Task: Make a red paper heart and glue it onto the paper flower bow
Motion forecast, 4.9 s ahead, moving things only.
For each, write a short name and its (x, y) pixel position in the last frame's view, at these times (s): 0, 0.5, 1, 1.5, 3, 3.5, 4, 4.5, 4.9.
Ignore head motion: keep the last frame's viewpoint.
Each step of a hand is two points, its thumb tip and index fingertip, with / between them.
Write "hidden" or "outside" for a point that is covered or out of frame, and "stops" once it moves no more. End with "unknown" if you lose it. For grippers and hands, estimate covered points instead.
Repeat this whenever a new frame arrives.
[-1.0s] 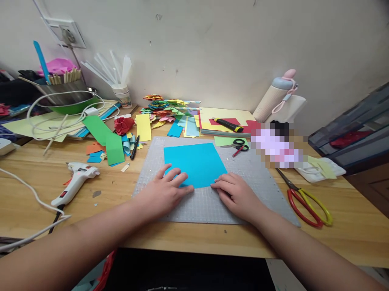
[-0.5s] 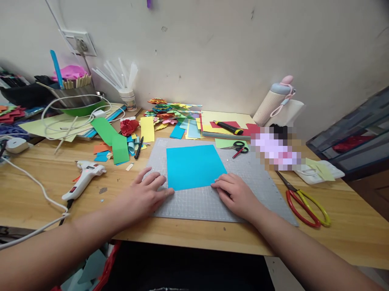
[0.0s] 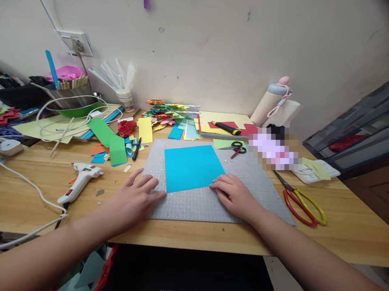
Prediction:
blue paper sheet: (193, 167) (194, 167) (187, 129) (182, 181) (192, 188) (188, 169) stops
left hand: (152, 199)/(167, 199) (184, 161)/(175, 156) (164, 136)/(163, 138) (202, 227)/(204, 216) (159, 197)/(168, 196) (170, 185)/(159, 191) (160, 158)/(162, 155) (165, 160)/(165, 154) (166, 163)/(166, 154)
right hand: (218, 188)/(210, 190) (217, 188)/(210, 188) (233, 178)/(241, 159) (217, 193)/(203, 179) (226, 194)/(218, 184) (213, 181)/(198, 173) (176, 199)/(168, 187) (176, 202)/(167, 190) (173, 204)/(162, 192)

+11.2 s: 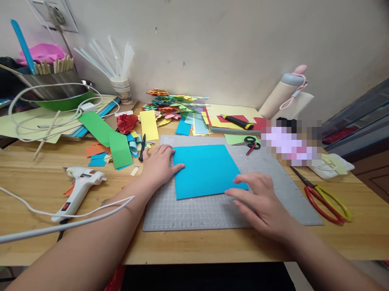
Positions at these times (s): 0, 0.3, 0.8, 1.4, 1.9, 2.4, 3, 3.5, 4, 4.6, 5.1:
blue paper sheet: (206, 171) (205, 171) (205, 171) (206, 171) (205, 169) (208, 167) (210, 169) (209, 170) (209, 170) (205, 170) (245, 172)
left hand: (184, 163)/(176, 153) (184, 164)/(176, 153) (184, 164)/(175, 153) (183, 164)/(176, 153) (196, 175)/(199, 170) (204, 197)/(216, 196) (186, 199)/(204, 200) (162, 202)/(186, 203) (153, 204)/(178, 204) (191, 170)/(181, 154) (203, 180)/(208, 190)
right hand: (239, 200)/(228, 196) (218, 198)/(209, 199) (231, 197)/(222, 198) (264, 191)/(252, 191) (230, 187)/(223, 181) (228, 185)/(223, 180) (229, 185)/(224, 181) (230, 185)/(224, 181) (228, 185)/(222, 180) (226, 176)/(225, 177) (255, 145)/(248, 146)

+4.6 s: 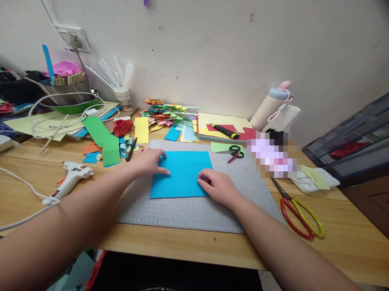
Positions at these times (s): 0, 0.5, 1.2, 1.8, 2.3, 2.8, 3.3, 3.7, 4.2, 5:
blue paper sheet: (182, 174) (196, 176) (193, 195) (191, 189) (195, 190) (196, 191) (196, 190) (195, 190) (192, 180) (192, 181)
left hand: (170, 173)/(165, 158) (151, 178)/(161, 188) (136, 169)/(137, 179) (171, 166)/(176, 162) (176, 162)/(183, 154) (176, 162)/(183, 154) (176, 162)/(183, 154) (175, 161)/(181, 154) stops
right hand: (200, 181)/(200, 183) (229, 154)/(225, 155) (231, 160)/(222, 148) (224, 166)/(222, 151) (226, 164)/(223, 155) (226, 166)/(224, 162) (226, 168)/(230, 166) (226, 163)/(232, 164) (224, 157)/(228, 156) (223, 165)/(229, 163)

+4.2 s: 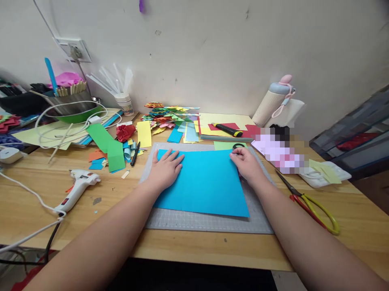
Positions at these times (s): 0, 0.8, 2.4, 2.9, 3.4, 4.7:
left hand: (181, 164)/(185, 157) (181, 164)/(183, 155) (182, 164)/(183, 155) (180, 162)/(179, 152) (172, 167)/(173, 158) (178, 176)/(182, 164)
right hand: (230, 156)/(233, 155) (229, 164)/(235, 162) unknown

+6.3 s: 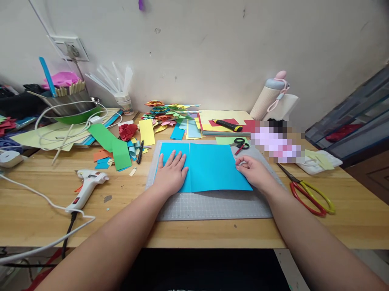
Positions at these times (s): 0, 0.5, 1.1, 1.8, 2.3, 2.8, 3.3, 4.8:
blue paper sheet: (202, 167) (203, 168) (203, 168) (202, 168) (205, 168) (208, 168) (218, 170) (236, 192)
right hand: (235, 168)/(237, 165) (236, 168)/(240, 165) (236, 167)/(246, 165) (243, 172)/(247, 174) (242, 181)/(250, 177) (244, 182)/(251, 179) (245, 183)/(253, 179) (234, 203)/(219, 192)

